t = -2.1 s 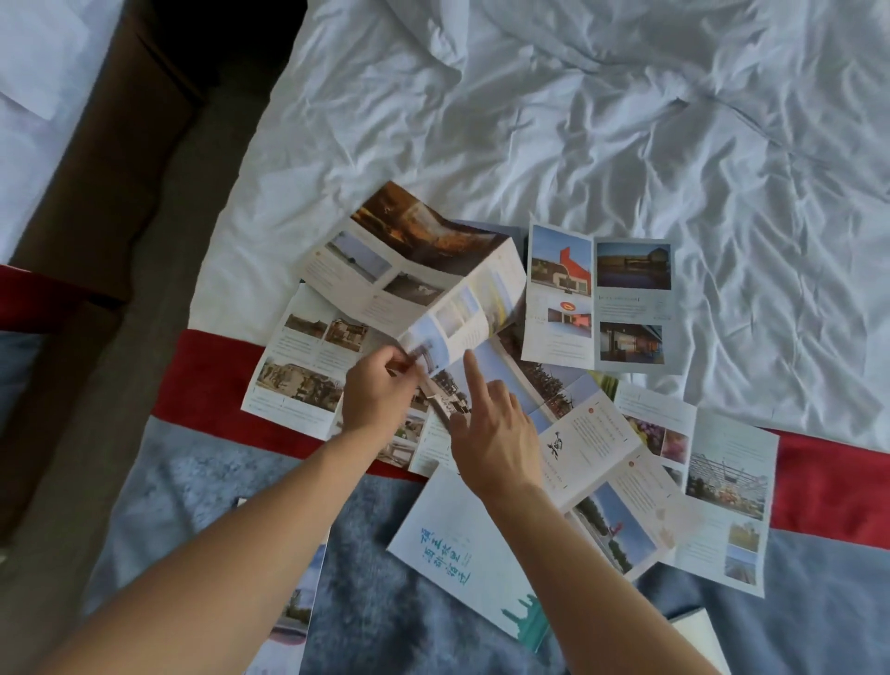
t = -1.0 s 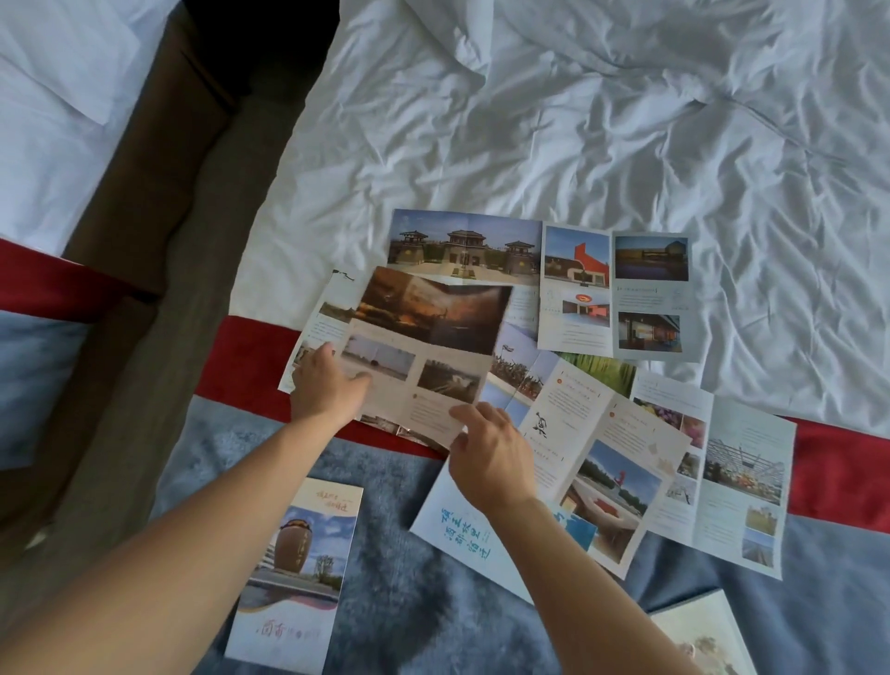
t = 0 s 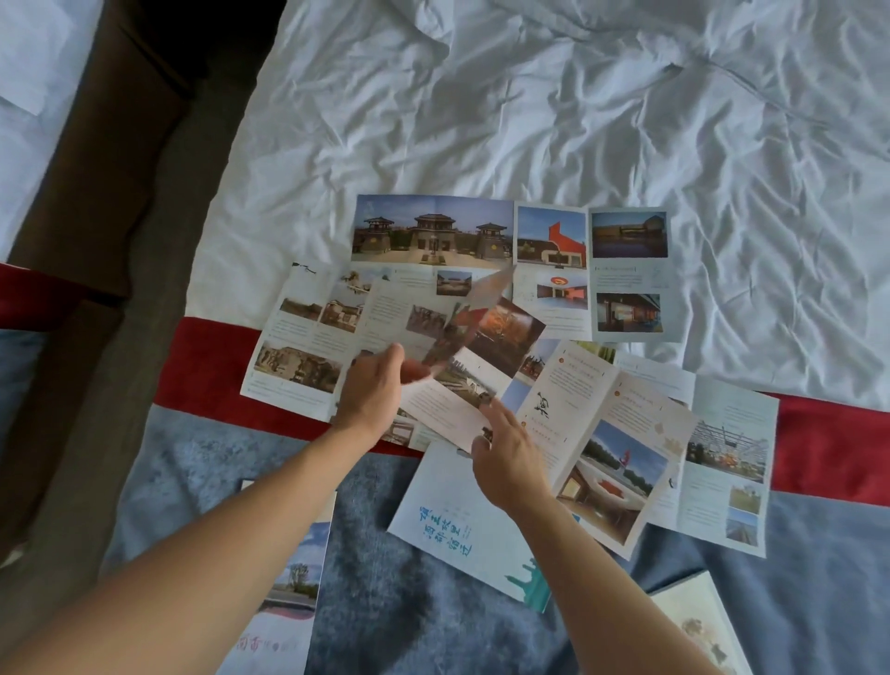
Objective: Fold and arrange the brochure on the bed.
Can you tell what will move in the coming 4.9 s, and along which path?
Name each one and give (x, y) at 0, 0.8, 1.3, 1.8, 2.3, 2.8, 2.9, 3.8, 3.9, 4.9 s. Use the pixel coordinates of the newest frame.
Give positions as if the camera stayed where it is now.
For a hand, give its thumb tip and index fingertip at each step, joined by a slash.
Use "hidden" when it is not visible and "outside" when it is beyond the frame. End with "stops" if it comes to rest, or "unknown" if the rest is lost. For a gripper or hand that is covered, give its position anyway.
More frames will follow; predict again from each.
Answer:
peach brochure with red gate cover: (549, 404) (493, 390) (428, 365) (497, 396) (466, 322) (387, 378) (367, 403) (270, 585) stops
left hand: (407, 351)/(429, 379) (369, 350)/(372, 343) (354, 340)/(363, 341) (470, 380)/(460, 372) (422, 318)/(428, 313) (352, 373)/(344, 328) (332, 399)/(332, 347) (222, 605)/(236, 547) (223, 606)/(235, 547) (256, 497)/(256, 459)
right hand: (485, 432)/(488, 402) (532, 427)/(558, 400) (481, 422)/(480, 404) (545, 393)/(542, 396) (487, 374)/(518, 351) (419, 392)/(441, 343) (403, 414)/(414, 361) (290, 612)/(304, 542) (287, 613)/(298, 544) (336, 540)/(344, 489)

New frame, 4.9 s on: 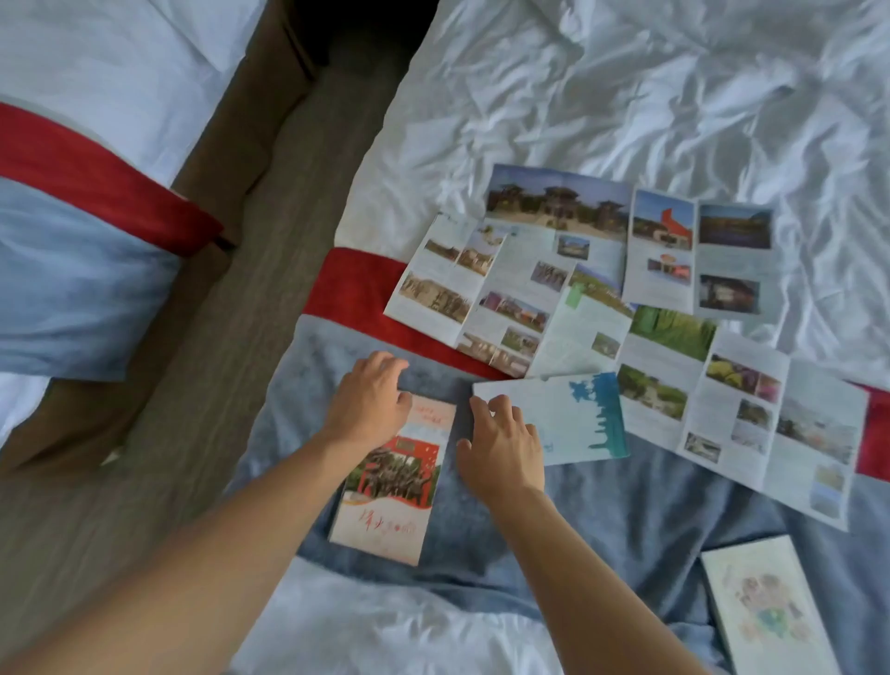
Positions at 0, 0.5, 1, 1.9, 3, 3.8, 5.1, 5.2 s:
green brochure with blossom cover: (612, 348) (612, 352) (620, 352) (607, 355) (631, 387) (608, 360) (608, 345) (607, 345)
left hand: (404, 391)/(403, 362) (429, 301)/(411, 282) (434, 237)/(455, 263) (449, 259)/(453, 257) (572, 327)/(570, 317) (529, 311)/(536, 306) (604, 338)/(592, 325) (610, 346)/(585, 306)
right hand: (470, 435)/(476, 398) (538, 361)/(548, 325) (553, 349)/(570, 318) (577, 334)/(589, 317) (636, 349)/(646, 345) (597, 392)/(585, 388) (658, 366)/(685, 344) (649, 378)/(677, 349)

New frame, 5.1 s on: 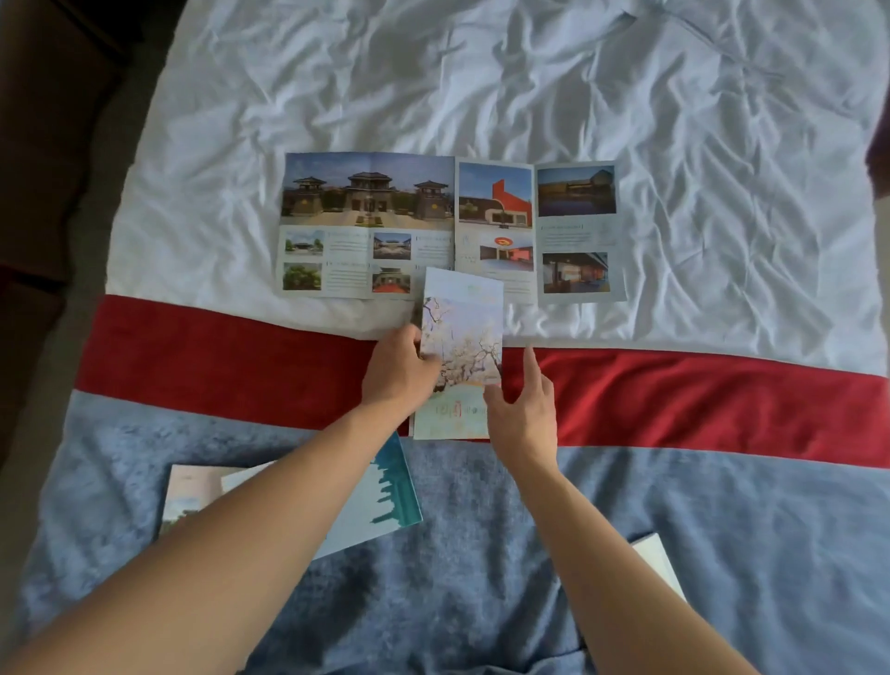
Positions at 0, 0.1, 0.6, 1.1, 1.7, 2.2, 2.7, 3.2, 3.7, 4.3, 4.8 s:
green brochure with blossom cover: (459, 355) (459, 354) (441, 345) (369, 326) (215, 511) (211, 560) (209, 566) (203, 548) stops
white and teal brochure sleeve: (355, 501) (355, 501) (355, 501) (355, 501) (355, 501) (329, 482) (334, 460) (395, 438) (450, 505) (555, 467) (563, 487)
left hand: (436, 358)/(424, 343) (446, 365)/(417, 320) (403, 328)/(396, 300) (320, 309)/(312, 274) (155, 501)/(148, 487) (159, 553)/(147, 501) (232, 541)/(230, 486) (314, 486)/(331, 430) (455, 469)/(477, 455) (579, 497)/(517, 424) (600, 583)/(545, 463)
right hand: (494, 385)/(528, 349) (489, 398)/(521, 355) (461, 364)/(489, 323) (398, 361)/(433, 302) (230, 543)/(265, 464) (262, 573)/(284, 550) (286, 542)/(306, 526) (398, 528)/(392, 494) (512, 507)/(495, 501) (599, 504)/(592, 486) (611, 528)/(603, 514)

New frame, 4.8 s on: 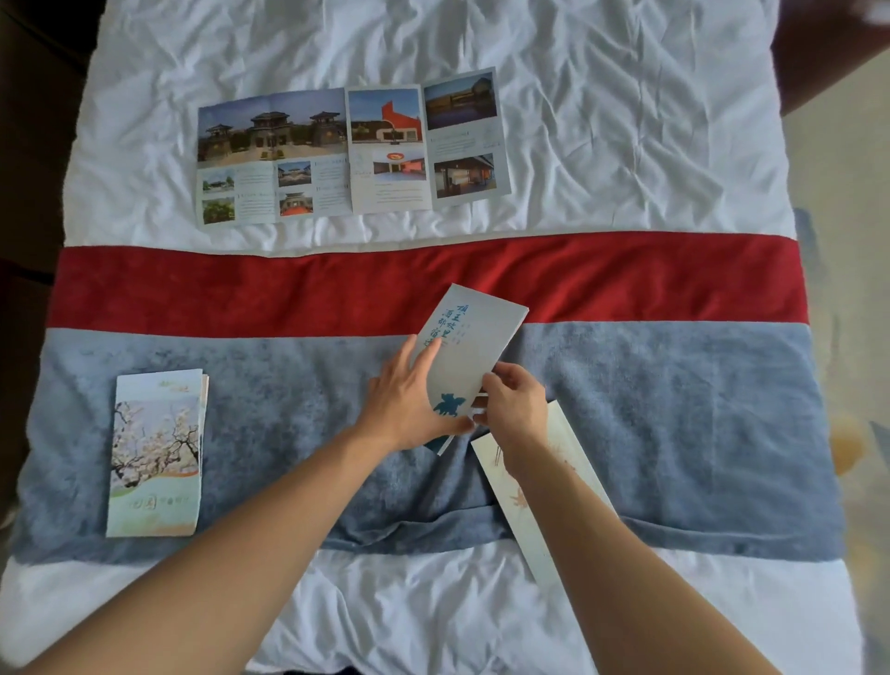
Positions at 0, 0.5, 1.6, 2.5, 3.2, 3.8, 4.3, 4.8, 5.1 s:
white and teal brochure sleeve: (459, 362) (530, 392) (502, 363) (514, 370) (519, 375) (494, 352) (476, 346) (462, 348) (457, 350)
cream booklet with food illustration: (521, 501) (562, 508) (548, 487) (555, 435) (579, 419) (598, 419) (578, 420) (564, 419) (543, 418)
left hand: (476, 425)/(433, 338) (533, 448)/(504, 361) (482, 427)/(469, 340) (505, 432)/(486, 347) (511, 439)/(488, 351) (497, 396)/(462, 331) (485, 393)/(444, 329) (475, 395)/(432, 335) (467, 396)/(425, 337)
right hand: (492, 384)/(484, 373) (549, 439)/(551, 428) (598, 448)/(583, 436) (624, 448)/(651, 461) (550, 452)/(560, 443) (612, 468)/(618, 444) (595, 468)/(601, 445) (582, 464)/(590, 440) (567, 457)/(572, 433)

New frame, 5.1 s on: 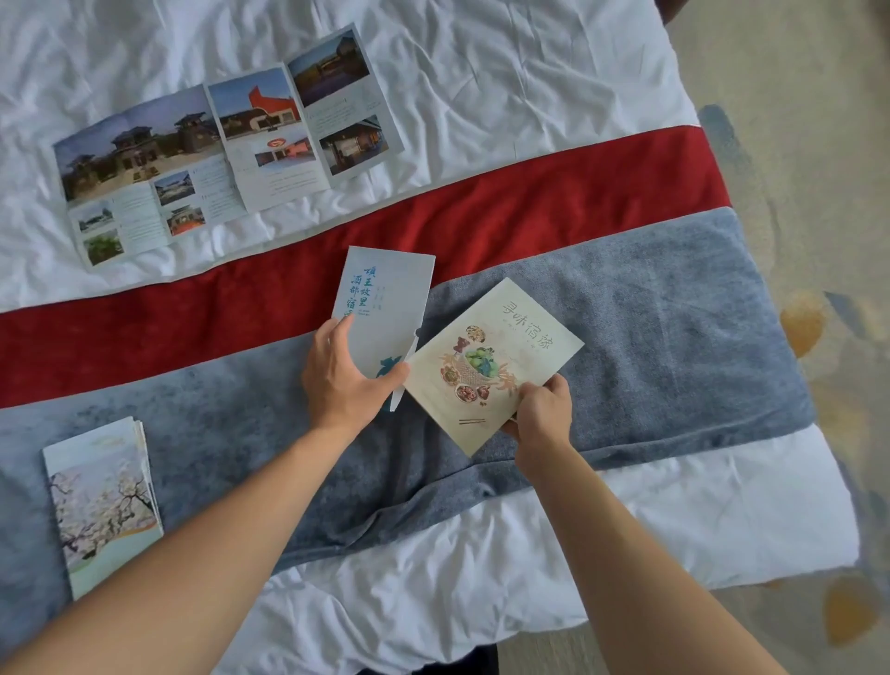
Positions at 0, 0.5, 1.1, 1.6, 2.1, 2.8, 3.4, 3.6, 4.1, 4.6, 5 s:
white and teal brochure sleeve: (380, 320) (388, 324) (392, 326) (401, 330) (404, 333) (255, 359) outside outside outside outside outside
cream booklet with food illustration: (489, 366) (471, 367) (456, 367) (466, 333) (463, 297) (334, 293) (135, 391) (74, 438) (77, 465) (74, 462) (80, 547)
left hand: (407, 365)/(352, 319) (408, 377)/(363, 321) (422, 395)/(364, 326) (398, 359)/(360, 317) (399, 367)/(371, 317) (311, 398)/(278, 343) (140, 494)/(106, 440) (81, 540)/(51, 484) (75, 555)/(56, 502) (68, 528)/(53, 489) (61, 404)/(50, 367)
right hand: (526, 399)/(526, 374) (511, 392)/(504, 368) (491, 364)/(484, 339) (448, 373)/(477, 326) (434, 374)/(457, 319) (364, 396)/(337, 329) (198, 490)/(166, 412) (137, 535)/(107, 457) (129, 553)/(106, 482) (121, 541)/(114, 475) (109, 421)/(119, 351)

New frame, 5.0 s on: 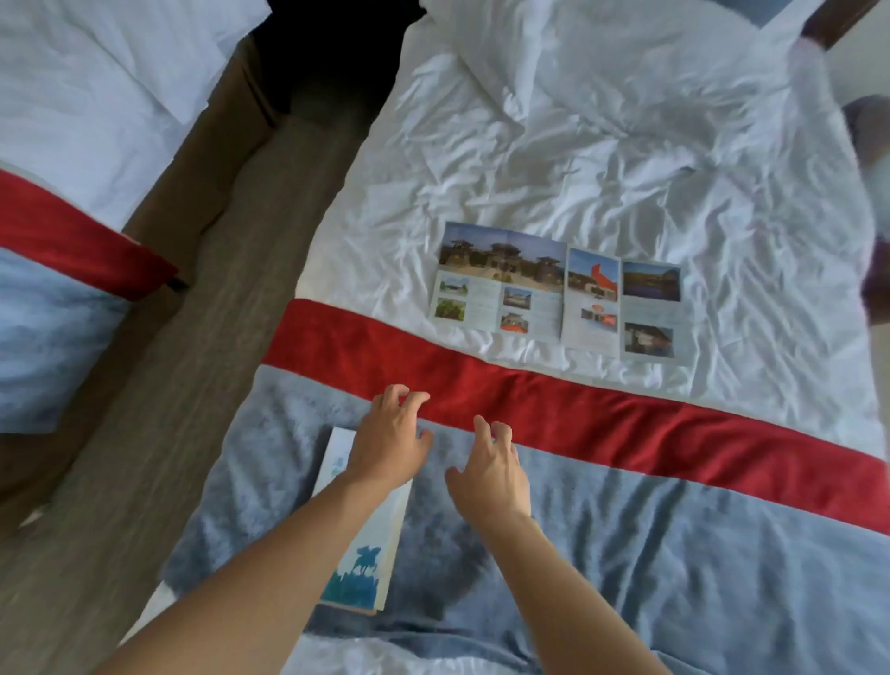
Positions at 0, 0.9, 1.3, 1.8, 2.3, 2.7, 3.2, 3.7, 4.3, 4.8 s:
blue brochure with horse statue cover: (565, 292) (555, 287) (566, 289) (565, 304) (575, 312) (586, 307) (618, 322) (621, 342) (516, 421) (361, 517)
left hand: (425, 431)/(424, 397) (466, 314)/(459, 298) (505, 304)/(508, 284) (513, 321)/(507, 298) (505, 295)/(503, 298) (553, 297)/(550, 301) (614, 320)/(598, 322) (615, 331)/(607, 305) (494, 434)/(494, 383) (333, 535)/(332, 477)
right hand: (456, 466)/(481, 416) (554, 392)/(569, 360) (550, 370)/(569, 339) (576, 351)/(597, 325) (607, 337)/(633, 336) (623, 331)/(625, 337) (705, 333)/(677, 342) (653, 355)/(673, 337) (531, 440)/(551, 395) (368, 536)/(394, 474)

